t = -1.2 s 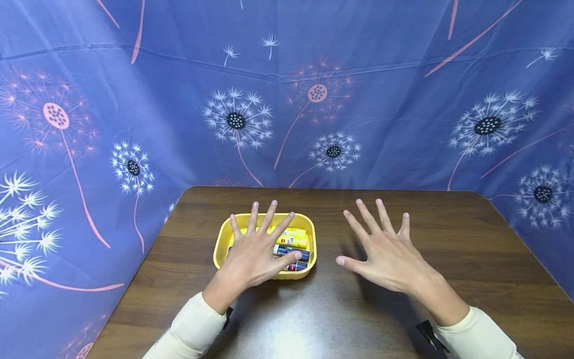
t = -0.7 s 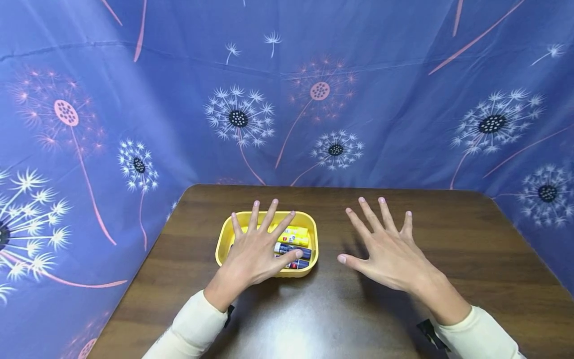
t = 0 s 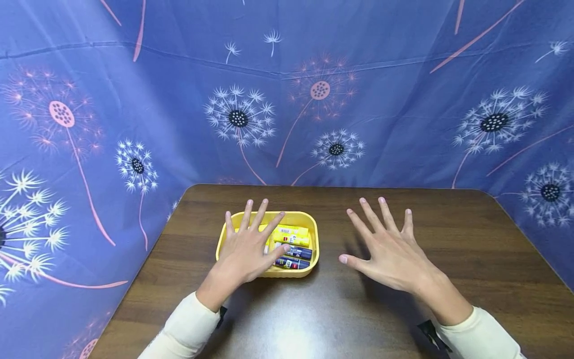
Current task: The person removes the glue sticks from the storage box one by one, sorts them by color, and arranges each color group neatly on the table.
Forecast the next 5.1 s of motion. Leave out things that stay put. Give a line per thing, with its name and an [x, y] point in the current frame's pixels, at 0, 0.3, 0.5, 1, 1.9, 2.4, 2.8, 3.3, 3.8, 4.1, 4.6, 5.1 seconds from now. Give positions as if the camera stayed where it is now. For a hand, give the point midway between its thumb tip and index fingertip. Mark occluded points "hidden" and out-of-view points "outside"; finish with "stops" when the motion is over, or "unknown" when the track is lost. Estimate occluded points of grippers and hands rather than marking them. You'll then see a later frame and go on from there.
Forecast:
left hand: [290, 230] [255, 221] [243, 222] [227, 226] [227, 234] stops
right hand: [351, 233] [347, 230] [343, 227] [327, 222] [314, 222] [302, 225] [291, 231] [285, 229] [285, 236] [284, 242] [284, 247] [280, 236]

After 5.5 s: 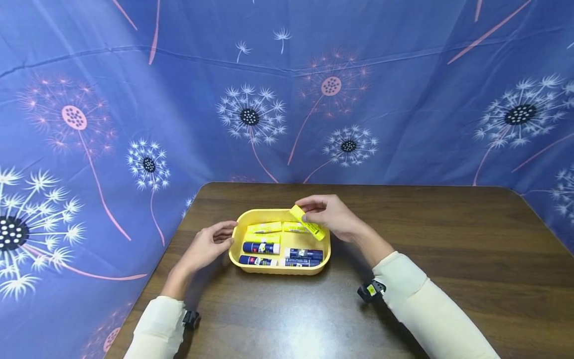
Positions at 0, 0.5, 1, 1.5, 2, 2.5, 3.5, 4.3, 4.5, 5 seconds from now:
yellow glue stick: [308, 222] [344, 217] [353, 225] [351, 229] [349, 230] [349, 230] stops
yellow glue stick: [296, 227] [296, 227] [296, 227] [296, 227] [296, 227] [296, 227] [296, 227] [296, 227] [296, 227] [285, 225]
right hand: [305, 213] [346, 206] [358, 213] [357, 217] [355, 220] [355, 220] [351, 198] [298, 219] [296, 220] [295, 223]

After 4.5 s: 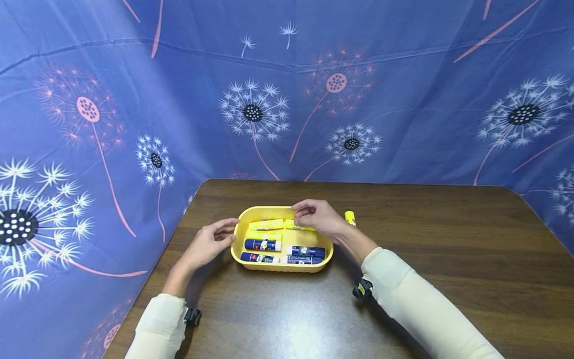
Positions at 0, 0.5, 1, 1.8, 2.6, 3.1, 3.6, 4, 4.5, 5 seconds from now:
yellow glue stick: [299, 224] [294, 224] [297, 233] [297, 234] [304, 204] [337, 193] [368, 207] [375, 219] [373, 227] [372, 228]
right hand: [299, 218] [297, 221] [297, 230] [296, 231] [306, 198] [343, 184] [375, 198] [383, 210] [381, 219] [380, 220]

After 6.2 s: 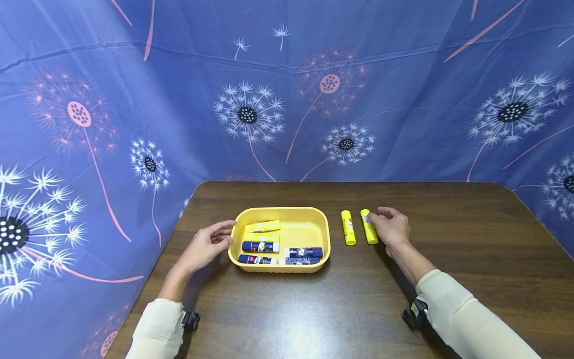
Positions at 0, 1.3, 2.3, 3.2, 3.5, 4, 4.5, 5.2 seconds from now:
blue glue stick: [304, 252] [304, 252] [304, 252] [302, 251] [300, 244] [314, 227] [348, 224] [355, 264]
right hand: [380, 211] [304, 214] [296, 250] [294, 252] [291, 241] [309, 217] [347, 206] [361, 247]

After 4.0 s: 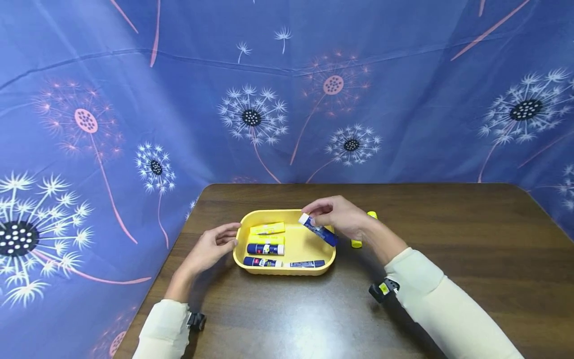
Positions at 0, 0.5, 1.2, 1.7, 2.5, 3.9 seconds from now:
blue glue stick: [318, 229] [352, 226] [360, 266] [362, 282] [359, 283] [347, 283]
right hand: [312, 219] [351, 208] [366, 250] [369, 267] [364, 267] [353, 230]

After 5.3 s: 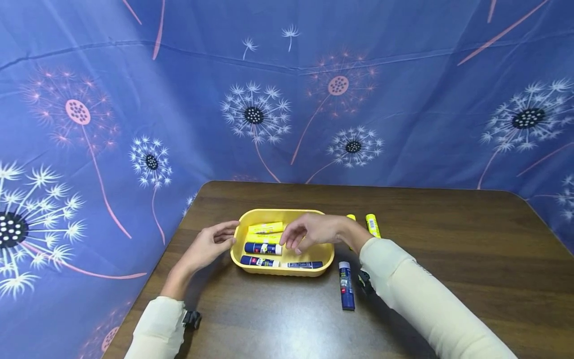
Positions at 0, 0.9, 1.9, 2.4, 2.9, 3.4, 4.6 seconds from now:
blue glue stick: [302, 265] [303, 265] [305, 251] [314, 240] [325, 254] [346, 250] [369, 283]
right hand: [295, 252] [300, 269] [298, 250] [311, 238] [327, 248] [346, 239] [381, 271]

